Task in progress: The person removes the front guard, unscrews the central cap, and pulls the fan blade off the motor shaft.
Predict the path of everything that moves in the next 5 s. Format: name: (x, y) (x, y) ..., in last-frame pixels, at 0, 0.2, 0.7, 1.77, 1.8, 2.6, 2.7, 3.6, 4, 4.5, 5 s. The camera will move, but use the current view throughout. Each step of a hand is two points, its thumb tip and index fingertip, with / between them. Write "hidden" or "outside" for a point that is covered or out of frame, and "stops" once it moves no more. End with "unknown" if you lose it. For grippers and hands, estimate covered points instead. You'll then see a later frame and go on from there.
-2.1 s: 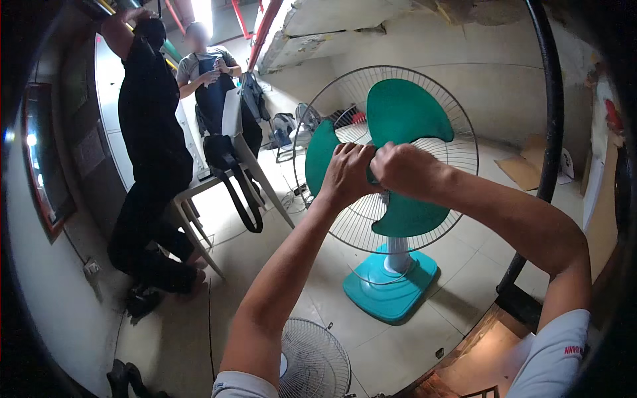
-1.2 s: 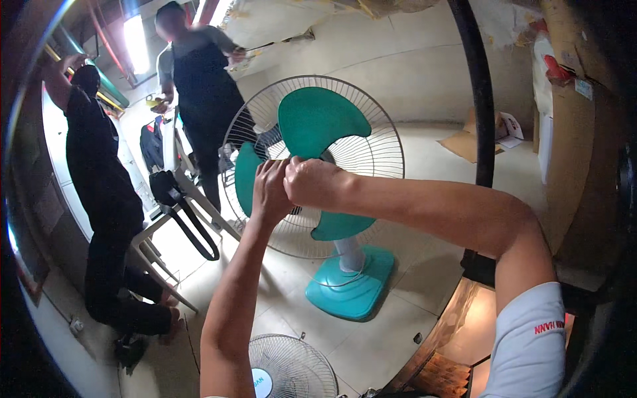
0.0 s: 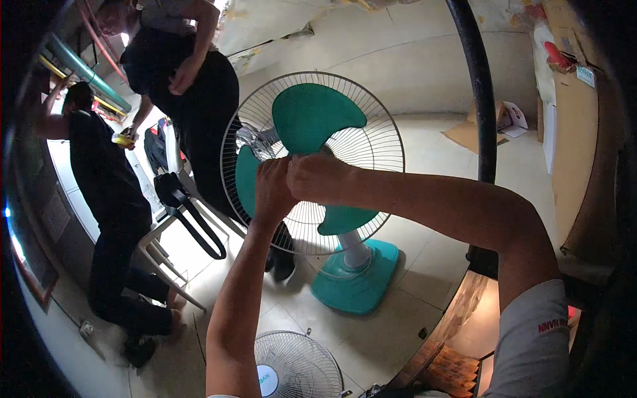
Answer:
round white blade cap: hidden hidden hidden hidden hidden hidden (298, 173) (284, 171) (285, 172) (282, 174) (290, 170)
left hand: (310, 185)/(295, 162) (309, 184)/(293, 164) (315, 182)/(294, 162) (315, 185)/(296, 166) (315, 187)/(296, 166) (313, 189)/(296, 163) (312, 189)/(296, 159) (291, 168)/(278, 179) (289, 171)/(273, 173) (288, 171)/(273, 184) (301, 167)/(281, 177)
right hand: (310, 186)/(312, 180) (314, 187)/(310, 182) (304, 203)/(299, 187) (307, 179)/(308, 171) (308, 180)/(309, 173) (315, 180)/(314, 175) (306, 179)/(297, 163) (326, 193)/(329, 198) (329, 196)/(329, 199) (332, 196)/(330, 196) (335, 202)/(335, 200)

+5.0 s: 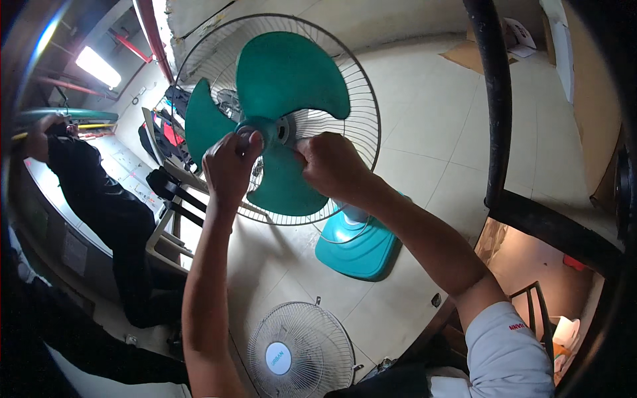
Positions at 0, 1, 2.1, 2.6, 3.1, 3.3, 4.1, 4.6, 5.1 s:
green three-blade fan propeller: (261, 133) (264, 128) (278, 120) (272, 126) (293, 147) (285, 167) (276, 165) (268, 126) (269, 126)
round white blade cap: (246, 138) (254, 138) (262, 133) (258, 139) hidden hidden hidden (255, 135) (263, 131)
left hand: (256, 132)/(239, 149) (258, 148)/(275, 136) (267, 119)/(281, 119) (254, 125)/(270, 124) (252, 121)/(262, 114) (236, 136)/(246, 118) (238, 147)/(250, 135) (249, 132)/(272, 127) (256, 142)/(274, 126)
right hand: (306, 163)/(307, 160) (271, 142)/(270, 119) (274, 135)/(267, 132) (268, 148)/(260, 128) (261, 141)/(255, 114) (257, 134)/(259, 106) (246, 141)/(252, 115) (257, 142)/(266, 120) (262, 142)/(281, 123)

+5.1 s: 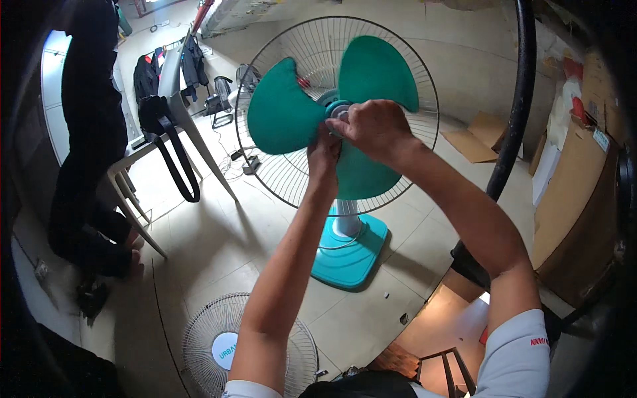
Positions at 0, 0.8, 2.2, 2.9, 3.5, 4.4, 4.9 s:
left hand: (321, 121)/(335, 118) (322, 113)/(332, 115) (317, 115)/(331, 119) (318, 115)/(329, 119) (334, 111)/(344, 108) (329, 110)/(338, 116) (323, 110)/(328, 121)
right hand: (336, 124)/(358, 119) (344, 126)/(350, 115) (352, 143)/(362, 122) (347, 129)/(354, 113) (346, 108)/(364, 106) (337, 122)/(365, 124) (342, 118)/(362, 107)

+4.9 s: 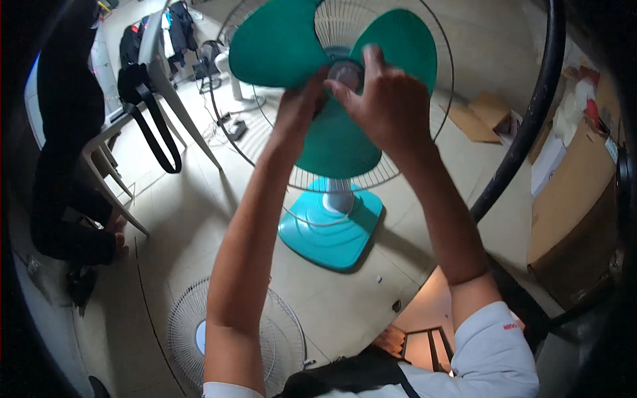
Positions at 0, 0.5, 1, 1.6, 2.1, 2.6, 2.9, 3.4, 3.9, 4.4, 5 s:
green three-blade fan propeller: (341, 75) (347, 112) (343, 84) (344, 77) (343, 74) (339, 74) (337, 72) (336, 72) (342, 74) (349, 77) (348, 77)
round white blade cap: (344, 77) (348, 85) (350, 81) (348, 84) (348, 79) (345, 78) (349, 80) (352, 83) (358, 88) (381, 142) (387, 185)
left hand: (320, 70)/(325, 84) (320, 70)/(327, 70) (328, 69)/(333, 75) (331, 76)/(336, 79) (335, 78)/(339, 89) (333, 74)/(338, 85) (333, 73)/(342, 78) (335, 72)/(341, 79) (338, 74)/(343, 84) (355, 82)/(350, 79) (349, 81)/(344, 73)
right hand: (342, 80)/(367, 69) (337, 89)/(358, 76) (336, 83)/(361, 67) (341, 79)/(370, 82) (340, 89)/(363, 76) (341, 96)/(365, 73) (346, 91)/(364, 57) (337, 83)/(367, 75) (341, 93)/(374, 85) (367, 157)/(393, 121) (388, 207)/(389, 156)

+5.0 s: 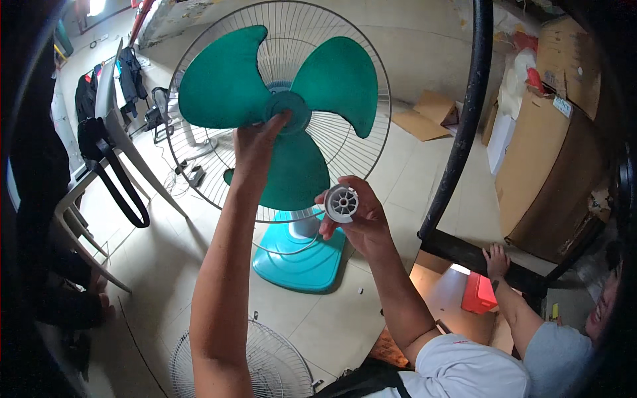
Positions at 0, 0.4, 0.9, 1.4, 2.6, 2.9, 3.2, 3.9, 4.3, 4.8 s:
green three-blade fan propeller: (288, 111) (281, 118) (279, 127) (291, 121) outside outside outside outside stops
round white blade cap: (341, 203) (334, 277) (312, 322) stops
left hand: (290, 114)/(285, 106) (278, 118)/(282, 111) (273, 122)/(281, 114) (271, 127)/(281, 116) (143, 397)/(153, 394) outside outside (215, 185)/(209, 176) (237, 137)/(231, 132) (227, 125)/(227, 119)
right hand: (347, 222)/(338, 175) (337, 284)/(322, 264) (314, 294)/(316, 278) (299, 210)/(297, 197) (295, 195)/(303, 177) (292, 198)/(301, 174) (323, 155)/(310, 149) (290, 121)/(297, 113) (256, 103)/(261, 97) (268, 162)/(271, 154)

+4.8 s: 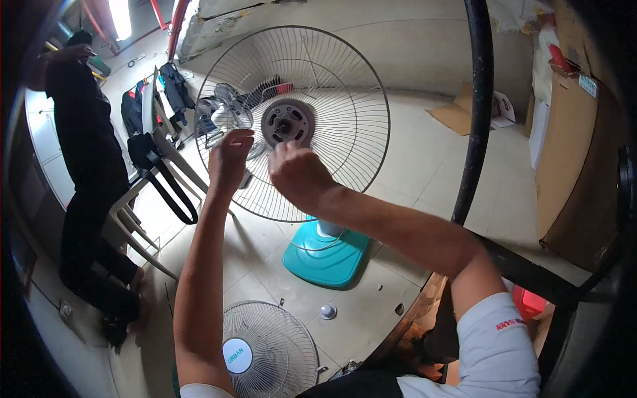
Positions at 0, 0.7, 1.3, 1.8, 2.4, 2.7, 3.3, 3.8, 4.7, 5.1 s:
left hand: (250, 139)/(250, 133) (285, 132)/(278, 130) (293, 142)/(283, 113) (300, 139)/(284, 114) (301, 133)/(275, 122) (301, 132)/(280, 126) (219, 151)/(211, 150) (217, 155)/(235, 155) (218, 160)/(234, 157) (218, 161)/(233, 158)
right hand: (284, 168)/(286, 161) (309, 149)/(310, 148) (321, 121)/(314, 102) (372, 75)/(364, 81) (369, 72)/(362, 81) (369, 72)/(363, 81) (296, 137)/(281, 111) (302, 136)/(298, 110) (296, 137)/(304, 108) (290, 136)/(304, 115)

